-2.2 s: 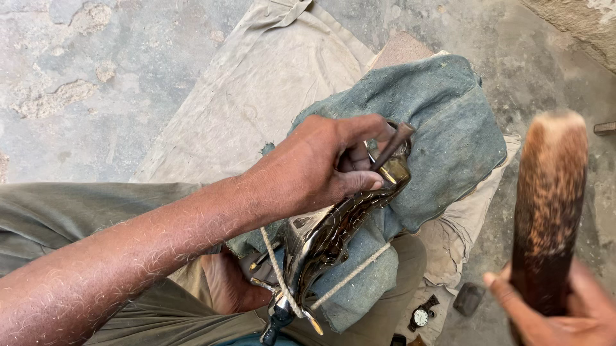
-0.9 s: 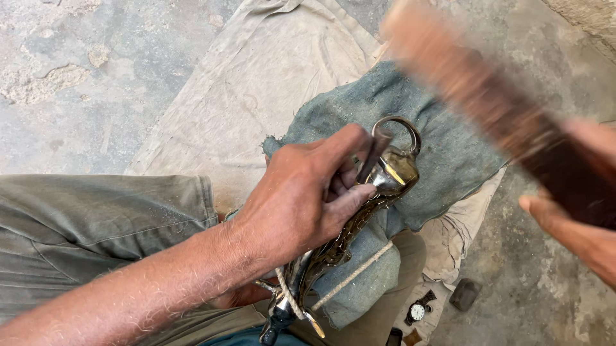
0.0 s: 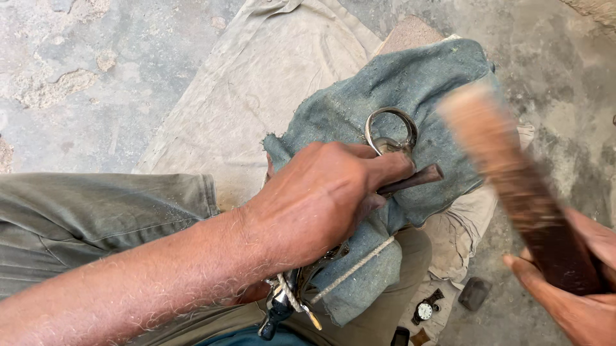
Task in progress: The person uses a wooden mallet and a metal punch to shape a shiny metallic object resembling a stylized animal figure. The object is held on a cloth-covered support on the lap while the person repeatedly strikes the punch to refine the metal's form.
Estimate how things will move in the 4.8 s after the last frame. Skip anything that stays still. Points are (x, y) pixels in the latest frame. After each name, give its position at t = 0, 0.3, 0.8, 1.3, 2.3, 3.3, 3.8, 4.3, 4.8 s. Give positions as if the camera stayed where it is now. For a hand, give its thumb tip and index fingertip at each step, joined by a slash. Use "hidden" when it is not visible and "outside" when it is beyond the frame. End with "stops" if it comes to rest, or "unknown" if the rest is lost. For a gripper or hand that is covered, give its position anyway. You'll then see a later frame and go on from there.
wooden mallet stick: (529, 202) (545, 239) (472, 278) (520, 337) (509, 144) (502, 130) (528, 152) (372, 301) hidden
metal punch: (411, 181) (419, 189) (417, 209) (430, 183) (385, 134) (364, 139) (310, 115) hidden hidden
shiny metal animal figurine: (327, 254) (327, 254) (327, 254) (327, 254) (327, 254) (327, 254) (327, 254) (324, 207) (358, 234)
left hand: (369, 187)/(410, 157) (395, 184)/(427, 170) (400, 192)/(435, 192) (406, 189)/(421, 184) (371, 172)/(393, 116) (356, 176)/(362, 129) (316, 154)/(313, 110) (329, 188)/(323, 150) (384, 233)/(369, 160)
right hand: (512, 264)/(530, 221) (475, 291)/(500, 255) (435, 305)/(446, 291) (424, 310)/(441, 297) (518, 207)/(517, 169) (509, 186)/(512, 150) (513, 212)/(530, 188) (358, 311)/(370, 284) (351, 302)/(374, 268)

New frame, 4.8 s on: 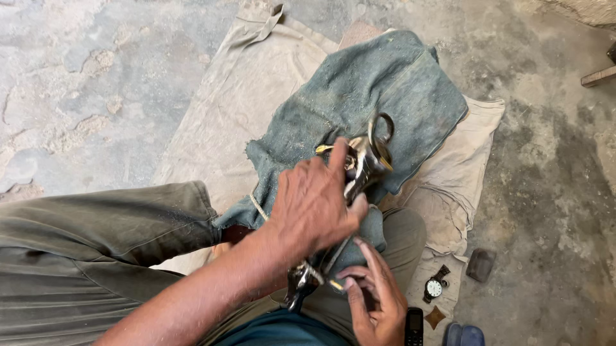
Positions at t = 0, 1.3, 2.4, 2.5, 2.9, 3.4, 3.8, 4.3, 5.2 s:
wooden mallet stick: hidden hidden (391, 287) (458, 285) (505, 212) (456, 186) (506, 215) (450, 221) (439, 204)
metal punch: hidden hidden (366, 167) (384, 175) (387, 174) (382, 172) (386, 174) (388, 180) (381, 178)
shiny metal animal figurine: (342, 207) (348, 214) (363, 215) stops
left hand: (362, 201)/(339, 142) (350, 182)/(339, 148) (361, 197)/(368, 172) (371, 202)/(390, 173) (368, 199)/(390, 165) (361, 201)/(382, 163) (368, 198)/(387, 163) (365, 198)/(389, 170) (364, 205)/(376, 174)
right hand: (353, 278)/(368, 243) (344, 266)/(372, 225) (380, 311)/(403, 269) (437, 302)/(455, 261) (455, 243)/(480, 201) (452, 228)/(460, 206) (459, 235)/(462, 222) (450, 254)/(456, 222) (450, 240)/(455, 223)

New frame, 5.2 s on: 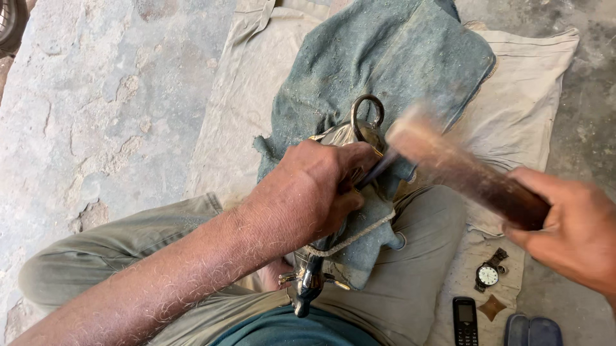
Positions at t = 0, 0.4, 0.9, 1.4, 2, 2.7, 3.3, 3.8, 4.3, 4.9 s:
wooden mallet stick: (479, 181) (563, 178) (561, 172) (561, 162) (571, 173) (585, 213) (485, 232) (500, 240) (610, 300) (467, 250)
metal punch: (378, 168) (376, 168) (371, 171) (378, 178) (383, 194) (382, 198) (387, 219) (384, 225) (383, 233) (384, 133)
left hand: (361, 201)/(373, 165) (358, 198)/(375, 156) (357, 202)/(371, 162) (359, 207)/(377, 169) (368, 219)/(390, 179) (361, 225)/(381, 187) (344, 242)/(380, 207) (336, 251)/(383, 215) (342, 257)/(379, 227) (377, 158)/(394, 129)
right hand: (496, 222)/(501, 202) (508, 200)/(524, 161) (503, 208)/(513, 170) (500, 233)/(496, 196) (500, 227)/(515, 185) (511, 238)/(531, 200) (507, 264)/(530, 230) (509, 269)/(522, 260) (512, 266)/(563, 246) (449, 270)/(457, 243)

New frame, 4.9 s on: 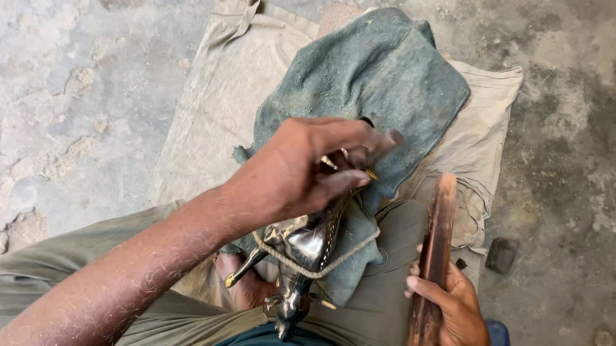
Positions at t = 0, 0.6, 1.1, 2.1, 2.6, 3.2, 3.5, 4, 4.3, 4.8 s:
wooden mallet stick: (434, 261) (534, 306) (512, 273) (563, 184) (515, 154) (523, 144) (554, 238) (530, 218) (513, 236) (467, 271)
metal punch: (377, 154) (421, 189) (410, 191) (399, 162) (379, 146) (370, 144) (405, 170) (418, 164) (424, 179) (414, 204)
left hand: (370, 178)/(387, 150) (380, 176)/(432, 165) (378, 171)/(429, 173) (373, 184)/(395, 150) (357, 177)/(372, 132) (365, 180)/(373, 131) (374, 174)/(412, 150) (368, 174)/(407, 148) (388, 169)/(406, 163) (392, 192)/(443, 185)
right hand: (419, 282)/(424, 254) (455, 291)/(482, 274) (485, 306)/(510, 283) (532, 249)/(544, 222) (533, 180)/(537, 183) (529, 203)/(532, 155) (538, 232)/(554, 202) (477, 258)/(489, 234) (449, 284)/(460, 262) (436, 307)/(450, 297)

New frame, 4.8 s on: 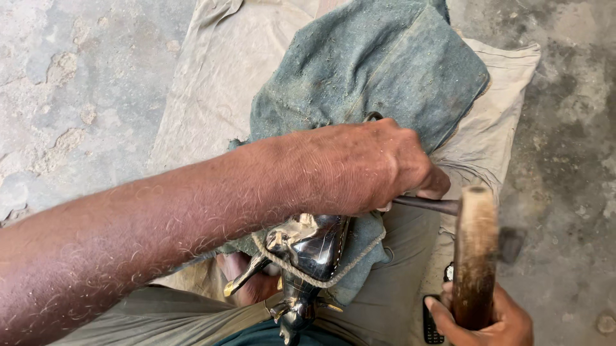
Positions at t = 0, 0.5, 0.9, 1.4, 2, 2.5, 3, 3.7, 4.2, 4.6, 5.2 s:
wooden mallet stick: (475, 264) (501, 303) outside (596, 301) outside (608, 122) (538, 129) (515, 201) (528, 226) (532, 270) (563, 311)
metal punch: (425, 204) (428, 227) (425, 231) (420, 163) (413, 160) (385, 146) (381, 145) (417, 156) (426, 181) (425, 209) (426, 219)
left hand: (402, 191)/(458, 184) (391, 220)/(453, 220) (405, 216)/(472, 222) (394, 192)/(424, 150) (387, 190)/(411, 142) (370, 181)/(378, 138) (372, 183)/(378, 138) (378, 173)/(430, 136) (395, 173)/(442, 160) (401, 202)/(452, 191) (398, 207)/(440, 209)
right hand: (441, 300)/(456, 290) (466, 320)/(480, 315) (480, 327)/(477, 327) (504, 308)/(559, 263) (543, 257)/(571, 202) (542, 200)/(550, 164) (545, 189)/(556, 161) (487, 246)/(498, 209) (474, 266)/(488, 242) (474, 306)/(492, 297) (487, 305)/(498, 319)

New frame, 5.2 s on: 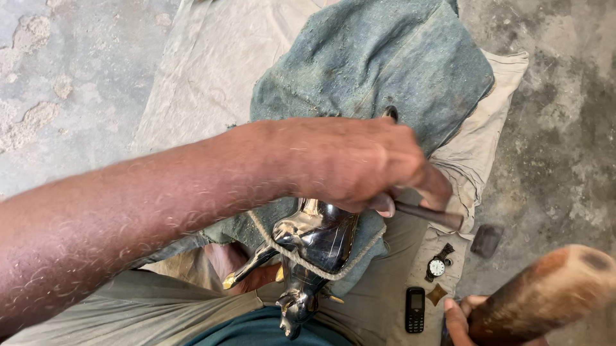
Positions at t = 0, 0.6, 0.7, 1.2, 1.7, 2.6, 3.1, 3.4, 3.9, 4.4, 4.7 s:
wooden mallet stick: (534, 303) (548, 168) (507, 169) (486, 156) (523, 218) (493, 256) (507, 277) (473, 284) (564, 202) (483, 153) (537, 110)
metal punch: (428, 214) (405, 156) (398, 155) (379, 149) (409, 163) (422, 206) (423, 230) (419, 234) (405, 161) (387, 158) (374, 152)
left hand: (402, 202)/(442, 205) (384, 185)/(399, 150) (382, 186)/(396, 150) (369, 186)/(372, 147) (381, 189)/(410, 145) (397, 198)/(439, 189) (381, 229)/(432, 226) (391, 219)/(405, 220) (384, 192)/(401, 147) (371, 195)/(379, 153) (369, 190)/(367, 150)
right hand: (466, 297)/(475, 310) (501, 234)/(520, 226) (501, 232)/(517, 215) (514, 187)/(535, 170) (475, 239)/(493, 216) (422, 281)/(442, 260) (454, 291)/(469, 287) (457, 288)/(477, 284) (498, 255)/(514, 241) (501, 213)/(493, 178) (504, 178)/(508, 149)

